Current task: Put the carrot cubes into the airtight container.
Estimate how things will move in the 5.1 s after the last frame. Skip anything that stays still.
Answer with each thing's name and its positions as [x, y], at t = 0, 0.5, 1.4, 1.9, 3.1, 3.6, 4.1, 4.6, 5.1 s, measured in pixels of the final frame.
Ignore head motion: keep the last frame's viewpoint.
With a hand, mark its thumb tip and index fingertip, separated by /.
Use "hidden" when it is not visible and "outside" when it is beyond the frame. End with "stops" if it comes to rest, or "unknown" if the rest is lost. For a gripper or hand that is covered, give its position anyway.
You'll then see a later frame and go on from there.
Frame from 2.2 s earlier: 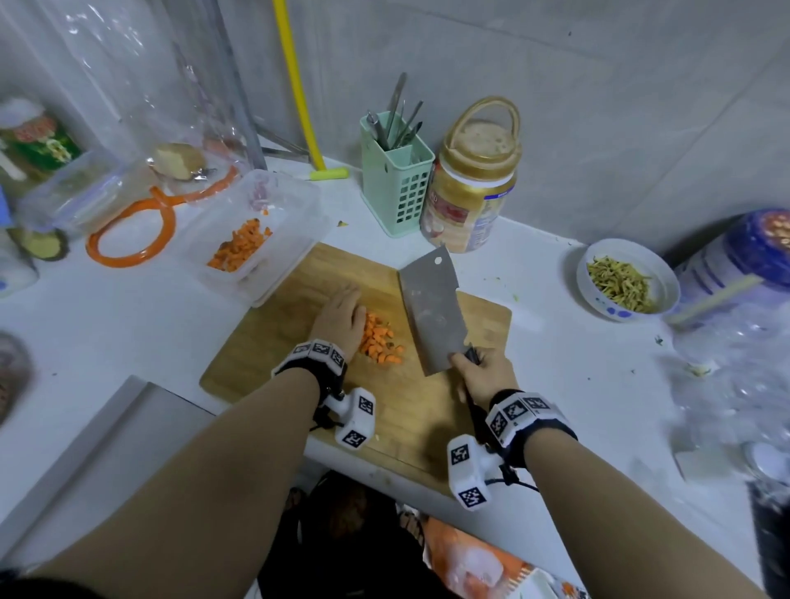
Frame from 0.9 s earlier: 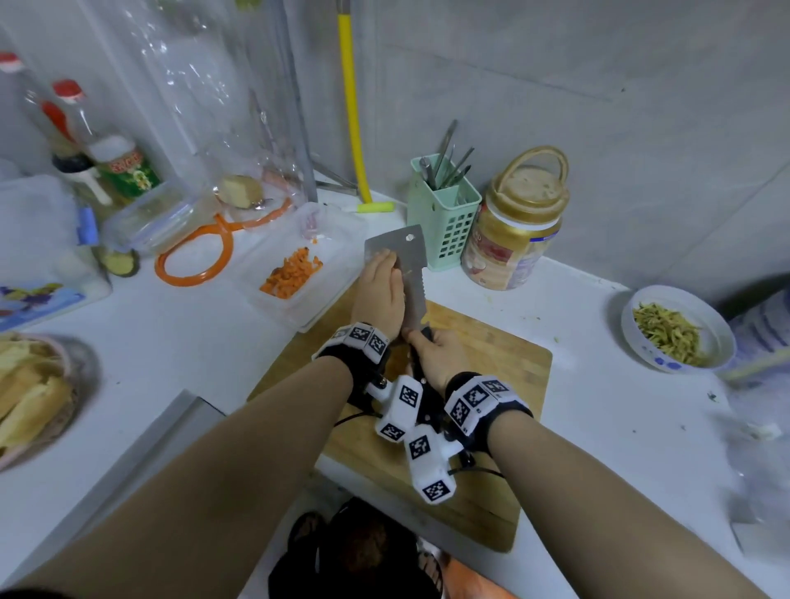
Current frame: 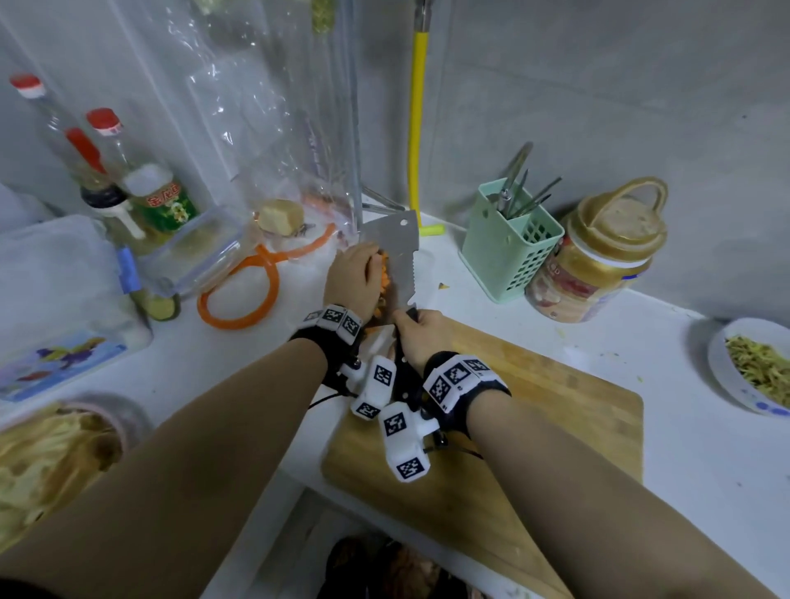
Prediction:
steel cleaver with black handle: [397, 268] [400, 279] [528, 365] [539, 394] [528, 364] stops
orange carrot cubes: [384, 278] [339, 319] stops
clear plastic container: [351, 242] [351, 242] [351, 242] [351, 242] [351, 242] [356, 270] [360, 292] [352, 297] [325, 306]
translucent plastic lid: hidden hidden hidden hidden hidden hidden [397, 306] [434, 295] [351, 295]
left hand: [376, 259]/[377, 253] [364, 279]/[364, 289] [458, 322]/[459, 321] [467, 344]/[466, 343] [308, 298]/[289, 288] unknown
right hand: [396, 312]/[396, 336] [400, 314]/[400, 347] [542, 404]/[552, 442] [544, 435]/[553, 455] [444, 348]/[443, 366] [399, 336]/[395, 340] [417, 311]/[425, 326] [448, 271]/[452, 275] [351, 262]/[362, 268]

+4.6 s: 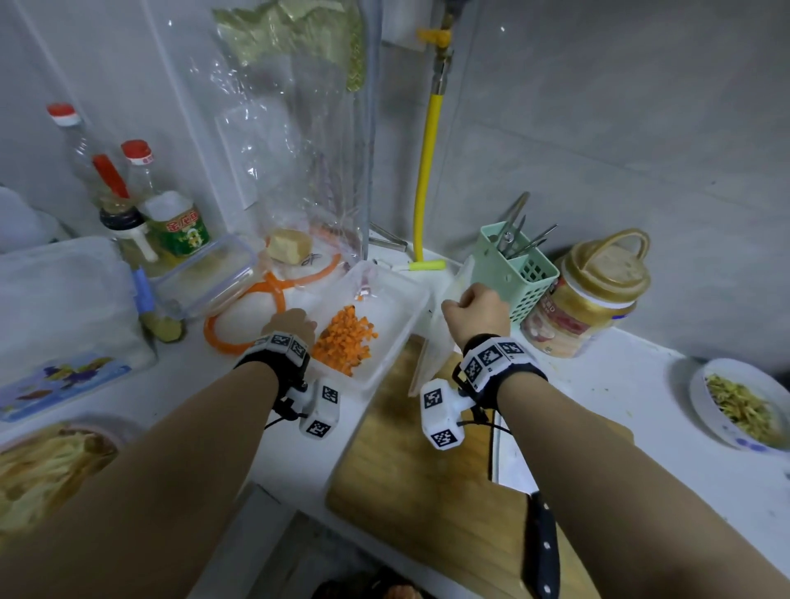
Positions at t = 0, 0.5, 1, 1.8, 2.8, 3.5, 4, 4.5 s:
clear plastic container: [359, 326] [334, 334] [338, 340] [345, 341] [345, 341] [345, 341] [345, 341] [343, 329]
translucent plastic lid: [442, 327] [364, 324] [370, 320] [349, 341] [347, 343] [351, 344] [346, 337] [347, 328]
left hand: [310, 330]/[303, 322] [294, 324]/[292, 320] [315, 324]/[308, 345] [308, 324]/[290, 331] [309, 317]/[293, 324] [312, 323]/[289, 331] [302, 347]/[266, 353] [295, 356]/[258, 353]
right hand: [455, 305]/[459, 309] [366, 293]/[374, 299] [331, 323]/[333, 314] [405, 318]/[417, 312] [419, 311]/[418, 317] [418, 318]/[420, 325] [379, 318]/[397, 349] [360, 343]/[380, 363]

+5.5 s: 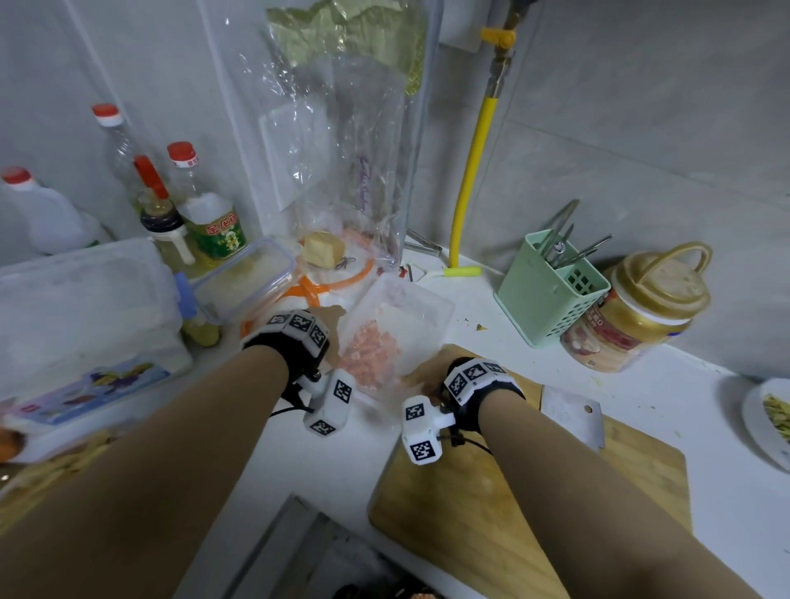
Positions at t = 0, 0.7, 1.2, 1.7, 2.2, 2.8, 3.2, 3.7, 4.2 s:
translucent plastic lid: [388, 336] [398, 344] [397, 347] [399, 346] [401, 350] [389, 336] stops
left hand: [338, 361]/[336, 317] [362, 316]/[387, 281] [367, 311]/[388, 275] [376, 300]/[394, 279] [400, 317]/[421, 295] [338, 362]/[350, 307] [330, 392]/[308, 359] unknown
right hand: [379, 386]/[407, 389] [415, 362]/[448, 306] [425, 365]/[454, 300] [421, 346]/[443, 293] [417, 338]/[425, 283] [395, 398]/[421, 313] [390, 402]/[436, 323] [395, 404]/[432, 325] [400, 400]/[442, 320]

